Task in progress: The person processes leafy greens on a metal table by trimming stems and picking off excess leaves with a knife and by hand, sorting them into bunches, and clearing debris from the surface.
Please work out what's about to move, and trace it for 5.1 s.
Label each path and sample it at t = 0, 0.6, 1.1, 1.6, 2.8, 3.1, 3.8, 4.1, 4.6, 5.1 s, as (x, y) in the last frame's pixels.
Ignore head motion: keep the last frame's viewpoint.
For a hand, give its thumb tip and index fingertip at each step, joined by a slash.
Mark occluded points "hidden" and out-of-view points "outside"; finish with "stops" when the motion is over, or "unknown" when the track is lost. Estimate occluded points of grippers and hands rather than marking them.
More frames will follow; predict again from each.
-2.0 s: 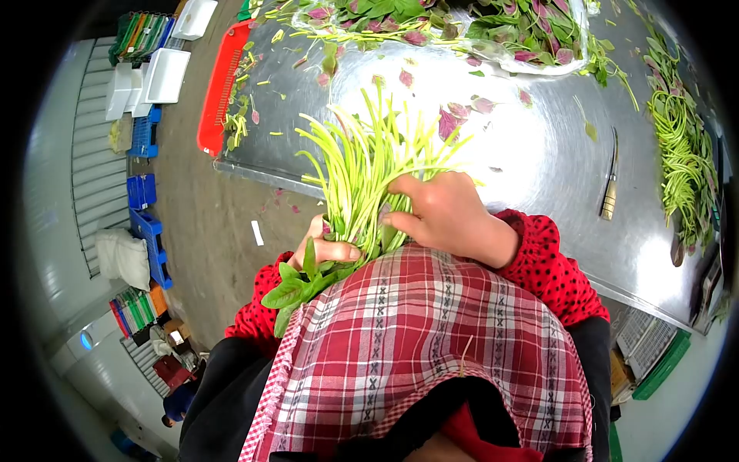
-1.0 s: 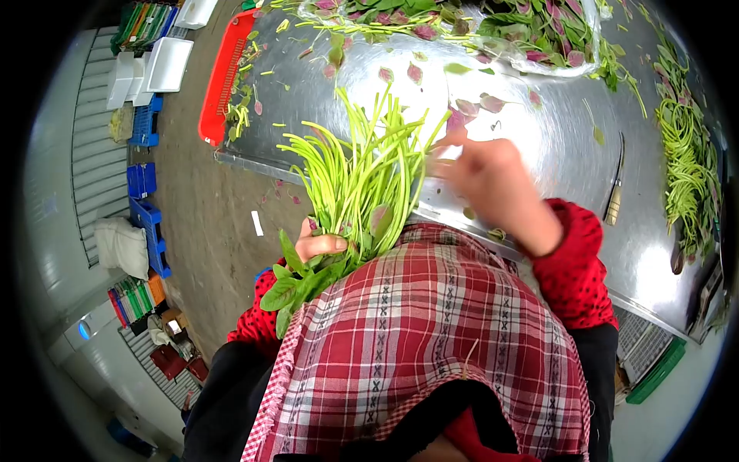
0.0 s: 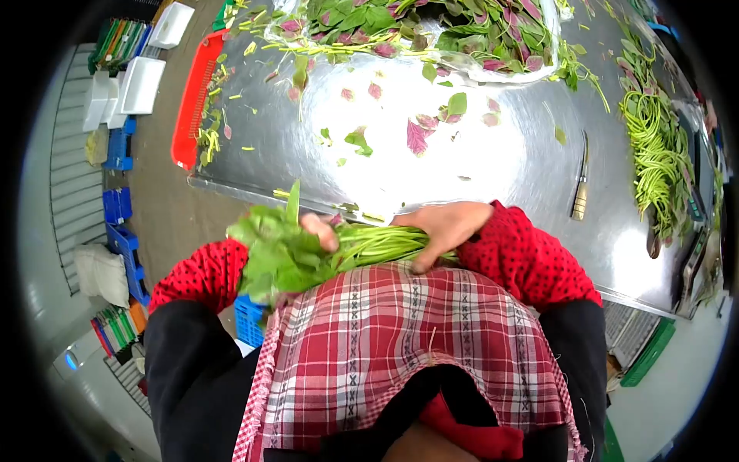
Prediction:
bunch of amaranth greens: (329, 248) (371, 115) (391, 138) (401, 144) (394, 136) (390, 141) (359, 82) outside outside outside
left hand: (340, 229)/(359, 226) (377, 192)/(390, 182) (396, 195)/(404, 193) (392, 207)/(394, 191) (386, 210)/(388, 202) (386, 209)/(389, 203) (217, 159)/(217, 151) (178, 84)/(181, 76) (209, 36)/(214, 32) (204, 16)/(207, 13)
right hand: (412, 271)/(393, 243) (381, 220)/(368, 178) (407, 206)/(392, 190) (405, 202)/(395, 184) (413, 222)/(396, 206) (412, 218)/(397, 206) (516, 153)/(520, 165) (510, 64)/(507, 77) outside/(456, 19) outside/(475, 15)

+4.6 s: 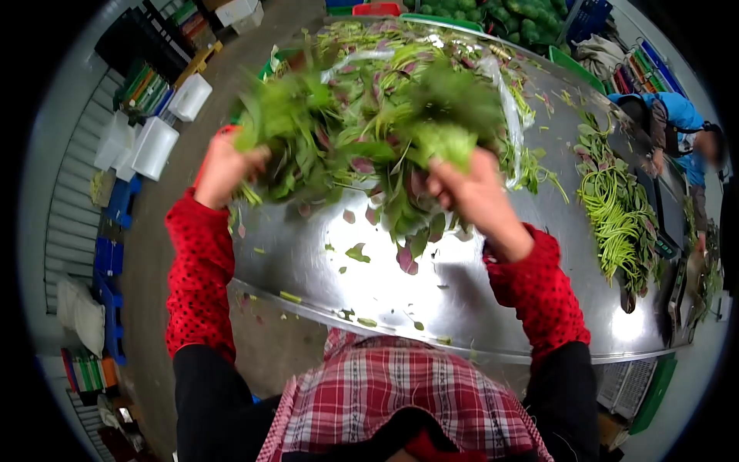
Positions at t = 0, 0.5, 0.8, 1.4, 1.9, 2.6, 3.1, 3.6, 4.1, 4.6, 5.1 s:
bunch of amaranth greens: (364, 133) (372, 129) (384, 106) (381, 96) (380, 108) (385, 163) (398, 191) (395, 213) (392, 204) (383, 223) (386, 229)
left hand: (258, 153)/(260, 149) (255, 133)/(256, 130) (251, 126)/(256, 121) (260, 128)/(262, 124) (239, 118)/(242, 120) (317, 191)/(318, 188) (362, 232)/(361, 228) (394, 242)/(388, 236) (357, 262)/(352, 249) (361, 268)/(358, 261) (376, 268)/(377, 262)
right hand: (436, 162)/(434, 176) (450, 149)/(447, 167) (463, 145)/(457, 155) (448, 153)/(449, 164) (446, 154)/(447, 164) (430, 196)/(424, 203) (442, 204)/(433, 208) (404, 249)/(400, 247) (418, 237)/(416, 236) (395, 270)/(393, 267) (389, 270)/(385, 271)

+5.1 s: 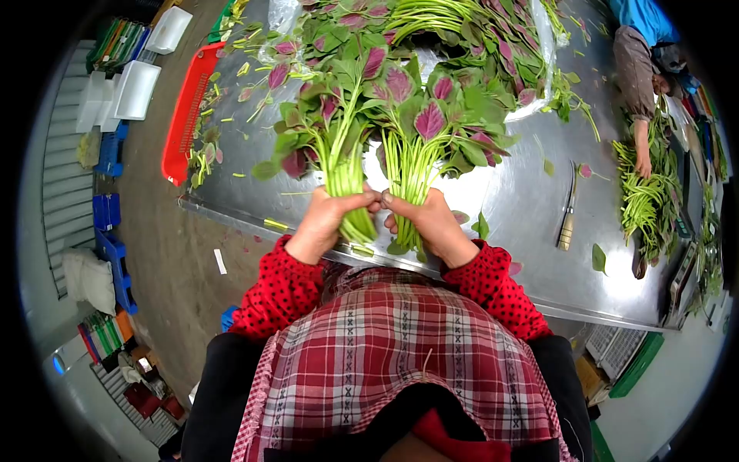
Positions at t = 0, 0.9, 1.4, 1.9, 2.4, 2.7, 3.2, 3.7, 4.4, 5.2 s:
bunch of amaranth greens: (383, 144) (381, 161) (382, 161) (379, 157) (356, 145) (369, 159) (353, 76) (350, 25) (413, 136) (520, 174)
left hand: (370, 195)/(372, 187) (362, 197)/(390, 206) (358, 190)/(342, 179) (345, 240)/(345, 227) (352, 191)/(367, 180) (363, 202)/(367, 186) (254, 150)/(259, 158) (219, 93)/(229, 118) (399, 185)/(408, 190) (430, 230)/(429, 224)
right hand: (387, 198)/(382, 197) (368, 240)/(364, 210) (371, 241)/(372, 220) (369, 237)/(370, 219) (359, 233)/(357, 195) (371, 222)/(369, 196) (429, 137)/(425, 136) (447, 87)/(447, 85) (388, 223)/(386, 196) (519, 216)/(508, 188)

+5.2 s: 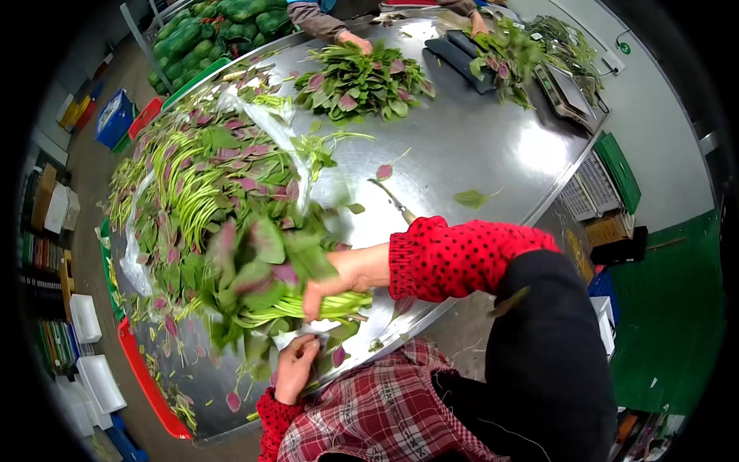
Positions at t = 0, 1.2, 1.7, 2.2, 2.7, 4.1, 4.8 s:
bunch of amaranth greens: (277, 283) (468, 111) stops
bunch of amaranth greens: hidden hidden hidden hidden hidden (244, 217) (210, 211)
small leafy sprig: (329, 144) (329, 144) (319, 138) (291, 269) (275, 235) hidden hidden
loose leaf scraps: (268, 331) (268, 331) (268, 331) (268, 331) (268, 331) (166, 383) (183, 392)
left hand: (314, 343)/(315, 338) (345, 294)/(321, 275) (341, 292)/(319, 275) (272, 250)/(288, 247) (305, 253)/(307, 251) (178, 358)/(162, 351) (214, 234)/(219, 226)
right hand: (302, 304)/(288, 293) (434, 91)/(456, 105) (344, 141)/(352, 137) (320, 288)/(320, 284) (292, 242)/(294, 238) (327, 234)/(324, 205) (217, 228)/(193, 211)

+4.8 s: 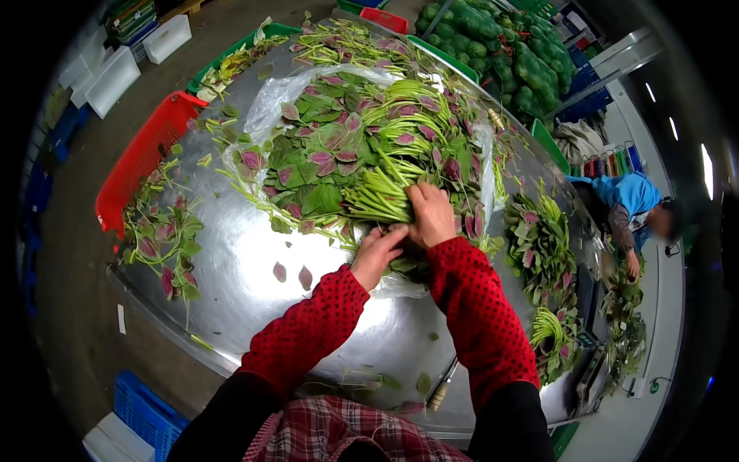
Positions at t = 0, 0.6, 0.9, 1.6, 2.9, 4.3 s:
bunch of amaranth greens: (406, 202) (397, 241) (391, 268) (356, 338) (378, 410) (370, 382)
left hand: (397, 229)/(401, 224) (361, 238)/(375, 228) (351, 254)/(362, 240) (328, 327)/(351, 287) (388, 420)/(405, 376) (384, 357)/(388, 341)
right hand: (399, 225)/(408, 189) (356, 293)/(374, 239) (360, 292)/(368, 252) (398, 219)/(398, 211) (381, 349)/(361, 343) (385, 372)/(393, 363)

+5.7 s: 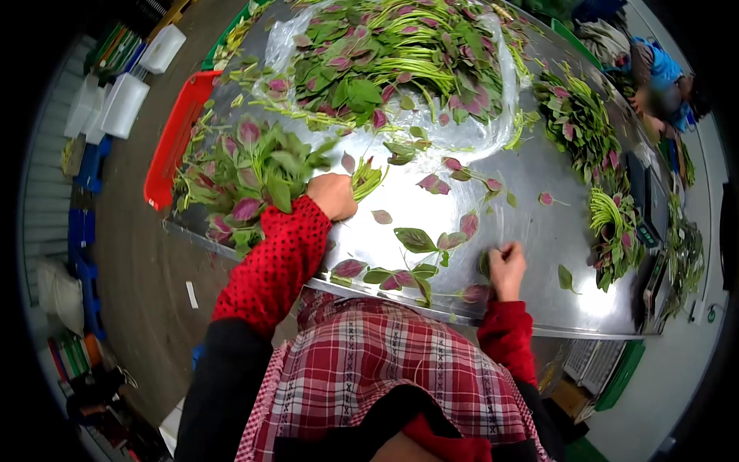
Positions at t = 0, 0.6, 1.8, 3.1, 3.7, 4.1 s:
bunch of amaranth greens: (283, 179) (283, 180) (341, 200) (401, 163) (381, 152) (410, 242)
wooden-handled knife: (503, 263) (376, 207) (507, 226) (563, 278) stops
left hand: (344, 200)/(339, 195) (345, 202)/(339, 199) (331, 158)/(349, 138) (364, 130)/(365, 120) (256, 93)/(271, 86) (367, 183)/(369, 186)
right hand: (491, 249)/(499, 251) (375, 211)/(380, 207) (497, 229)/(492, 229) (507, 272)/(532, 259) (392, 227)/(398, 196) (481, 292)/(487, 285)

